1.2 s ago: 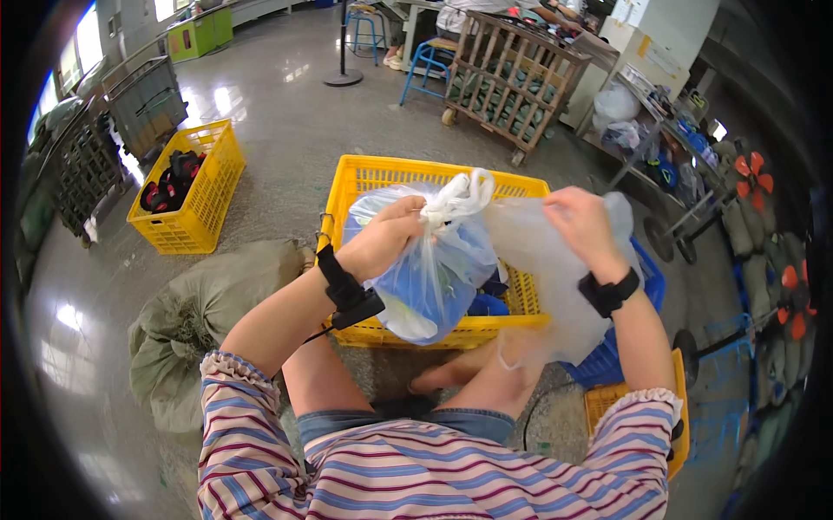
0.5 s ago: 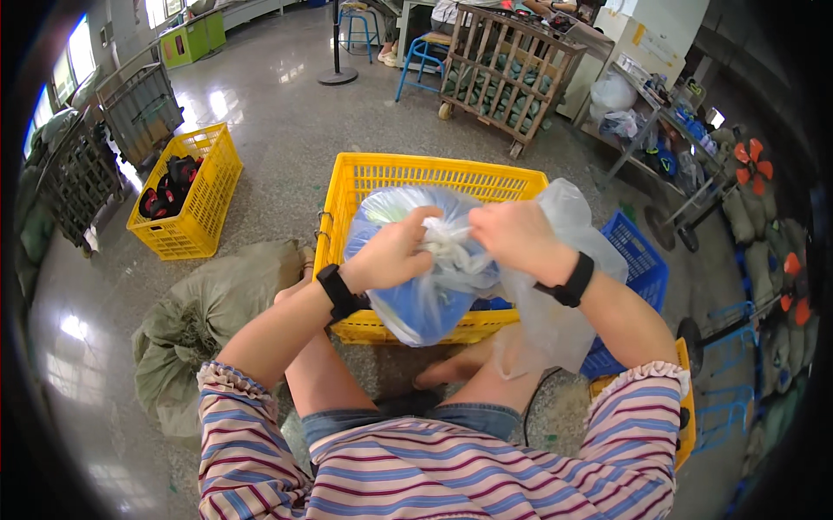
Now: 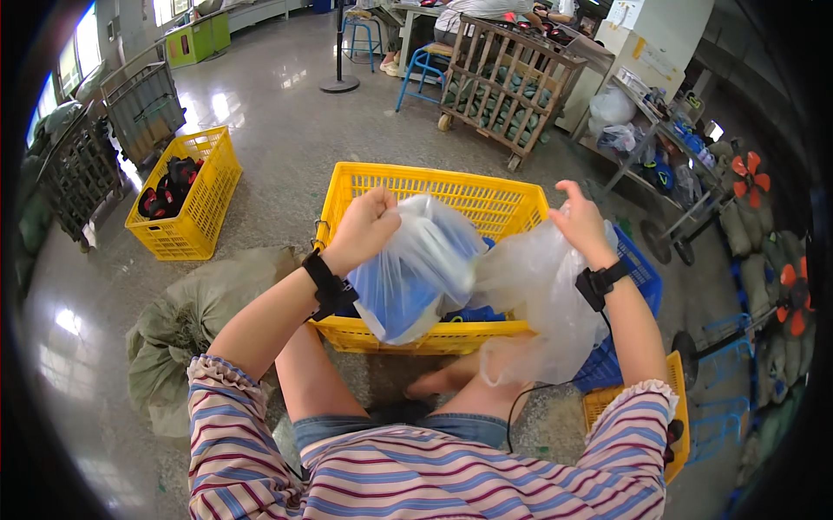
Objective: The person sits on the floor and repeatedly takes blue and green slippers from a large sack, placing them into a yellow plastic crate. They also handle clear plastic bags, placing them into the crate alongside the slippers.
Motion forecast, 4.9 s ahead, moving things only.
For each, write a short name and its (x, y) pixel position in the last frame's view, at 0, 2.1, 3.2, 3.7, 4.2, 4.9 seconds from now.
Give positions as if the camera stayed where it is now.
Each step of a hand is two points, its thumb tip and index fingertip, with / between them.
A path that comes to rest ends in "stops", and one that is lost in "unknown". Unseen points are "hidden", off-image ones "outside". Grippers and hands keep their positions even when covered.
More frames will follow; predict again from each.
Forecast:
bunch of empty clear plastic bags: (549, 299) (527, 292) (451, 308) (381, 303) (516, 260) (524, 273)
clear plastic shoe bag: (414, 269) (439, 196) (422, 142) (345, 226) hidden hidden
large green woven sack: (202, 328) (202, 328) (202, 328) (202, 328) (200, 343) (200, 368)
left hand: (398, 224)/(396, 219) (474, 127)/(464, 94) (471, 241)/(463, 183) (415, 272)/(413, 242) (210, 342)/(207, 329) (156, 466)/(159, 480)
right hand: (542, 218)/(551, 195) (513, 147)/(530, 148) (467, 202)/(477, 129) (390, 310)/(354, 238) (577, 193)/(586, 166) (562, 191)/(560, 162)

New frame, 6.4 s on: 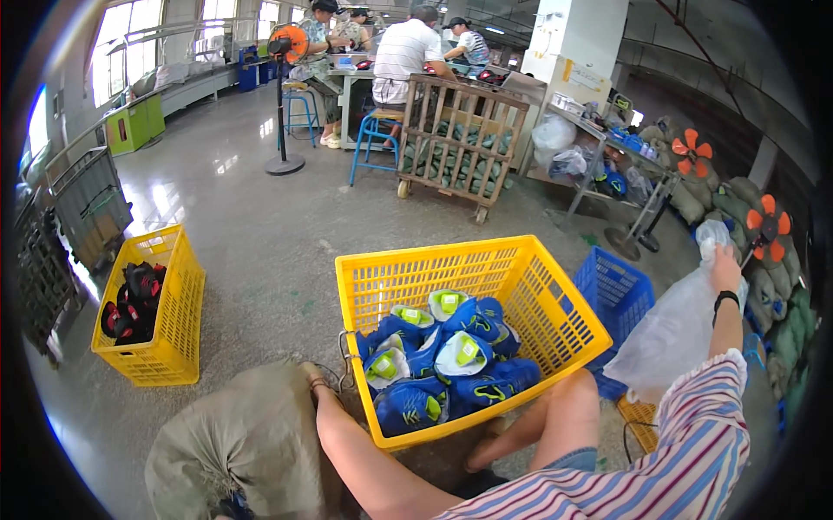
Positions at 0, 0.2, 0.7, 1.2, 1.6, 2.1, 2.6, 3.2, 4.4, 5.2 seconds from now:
bunch of empty clear plastic bags: (670, 325) (648, 323) (602, 343) (611, 346) (643, 341) (618, 351) (608, 359) (642, 329) (605, 354) (648, 277)
clear plastic shoe bag: (237, 504) (242, 509) (168, 511) (556, 214) (572, 309) (544, 352) (525, 372) (553, 362) (491, 339) (494, 247)
large green woven sack: (241, 448) (241, 448) (262, 481) (351, 471) stops
right hand: (720, 262)/(719, 245) (691, 264)/(692, 246) (603, 291)/(612, 275) (623, 288)/(625, 279) (653, 297)/(647, 286) (594, 302)/(593, 295) (551, 327)/(542, 315) (632, 266)/(631, 261) (568, 276)/(564, 274) (625, 153)/(619, 150)

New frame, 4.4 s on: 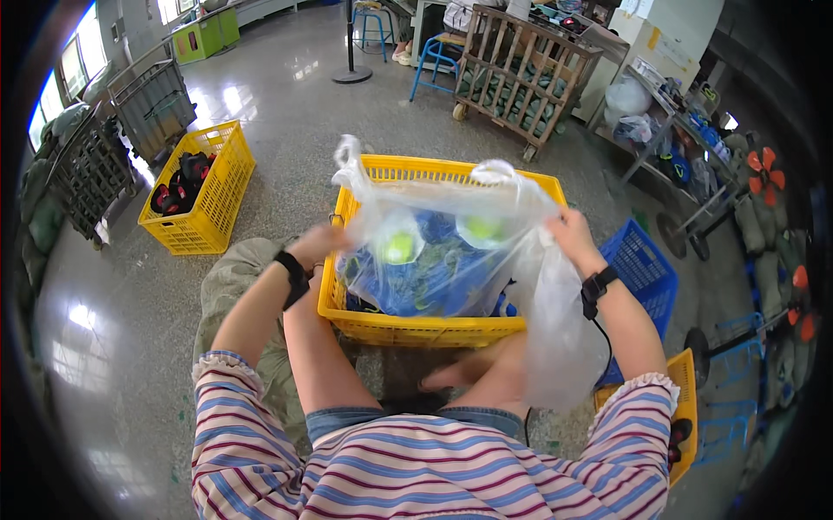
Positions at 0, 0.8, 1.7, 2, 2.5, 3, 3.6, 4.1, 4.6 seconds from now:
bunch of empty clear plastic bags: (562, 318) (635, 254) (561, 333) (552, 324) (632, 258) (619, 265) (604, 238) (607, 251) (596, 279)
clear plastic shoe bag: (436, 247) (449, 157) (453, 270) (446, 267) (497, 186) (459, 219) (482, 156) (483, 146) (463, 190)
left hand: (352, 243)/(350, 238) (425, 260)/(434, 249) (408, 281)/(417, 247) (394, 275)/(396, 260) (406, 71)/(399, 75) (377, 48)/(369, 45) (366, 77)/(374, 50) (375, 72)/(389, 23) (443, 64)/(448, 28)
right hand: (545, 217)/(545, 215) (636, 104)/(632, 100) (502, 296)/(494, 267) (504, 271)/(505, 270) (641, 119)/(644, 123) (620, 124)/(627, 126) (684, 101)/(683, 94) (659, 120)/(661, 122) (636, 149)/(642, 151)

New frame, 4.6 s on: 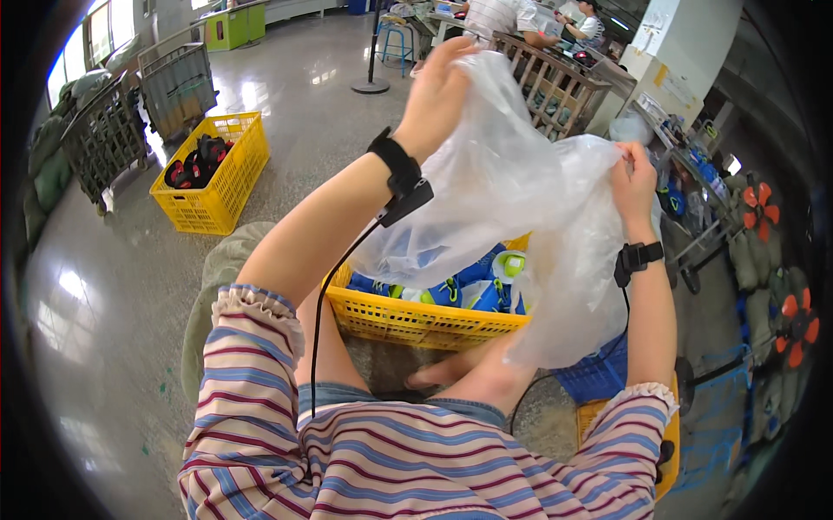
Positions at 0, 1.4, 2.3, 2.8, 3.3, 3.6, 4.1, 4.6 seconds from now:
bunch of empty clear plastic bags: (579, 266) (574, 349) (546, 323) (517, 331) (553, 327) (548, 309) (550, 303) (585, 289)
clear plastic shoe bag: (469, 175) (414, 209) (405, 236) (417, 270) (411, 211) (430, 229) (439, 239) (433, 203)
left hand: (464, 71)/(470, 46) (385, 184)/(394, 175) (409, 228)/(410, 206) (486, 264)/(480, 241) (352, 155)/(355, 141) (430, 201)/(459, 178) (415, 186)/(407, 181) (382, 169)/(402, 157)
right hand: (616, 154)/(622, 157) (635, 274)/(622, 275) (574, 245)/(563, 249) (509, 274)/(504, 245) (607, 263)/(607, 251) (575, 239)/(587, 217) (567, 235)/(564, 219) (617, 185)/(619, 185)

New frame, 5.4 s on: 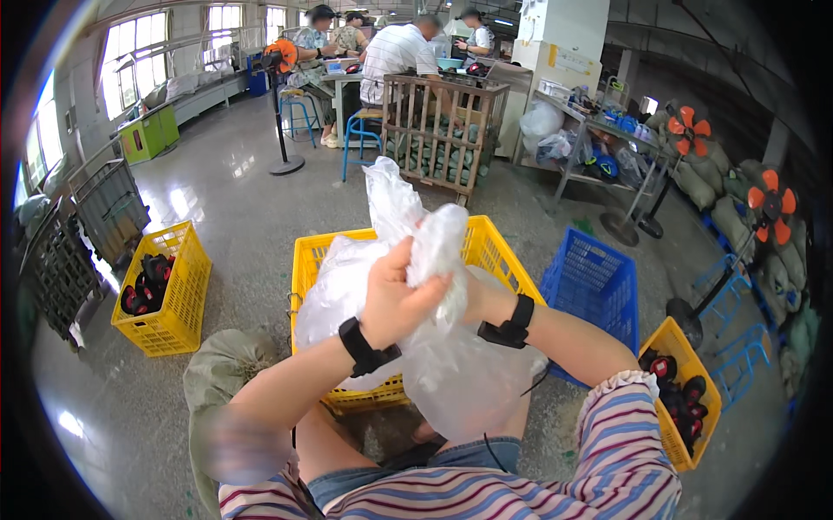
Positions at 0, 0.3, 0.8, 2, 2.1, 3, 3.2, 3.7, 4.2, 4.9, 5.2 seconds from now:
bunch of empty clear plastic bags: (436, 325) (431, 329) (666, 274) (577, 324) (581, 328) (741, 330) (784, 384) hidden hidden hidden hidden
left hand: (443, 273)/(443, 245) (473, 310)/(474, 265) (384, 346)/(392, 329) (317, 376)/(330, 372) (318, 374)/(330, 371) (735, 394)/(746, 356) unknown
right hand: (419, 318)/(407, 269) (436, 291)/(428, 259) (713, 252)/(726, 227) (538, 346)/(531, 341) (535, 343)/(530, 341) (742, 352)/(749, 332) (762, 408)/(768, 392) unknown

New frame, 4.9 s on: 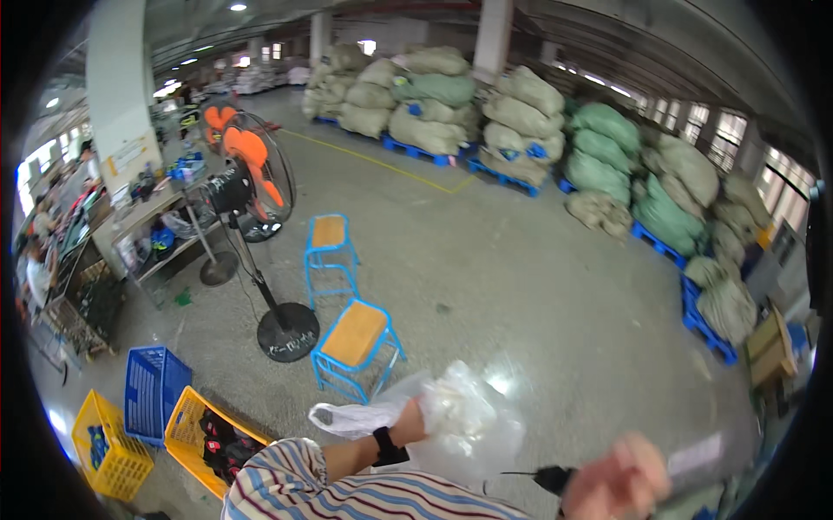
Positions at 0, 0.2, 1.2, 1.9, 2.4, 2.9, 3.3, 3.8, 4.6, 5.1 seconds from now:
bunch of empty clear plastic bags: (456, 419) (474, 320) (400, 161) (340, 134) (296, 143) (280, 159) (268, 171) (254, 187) (272, 186) (296, 148)
black pedestal fan with orange blades: (221, 126) (221, 126) (221, 126) (221, 126) (221, 126) (221, 126) (218, 126) (219, 122) (225, 115) (245, 100)
left hand: (438, 419)/(445, 402) (469, 324)/(466, 305) (398, 163)/(391, 159) (337, 136)/(331, 135) (292, 146)/(286, 147) unknown
right hand: (584, 472)/(609, 460) (657, 342)/(669, 333) unknown

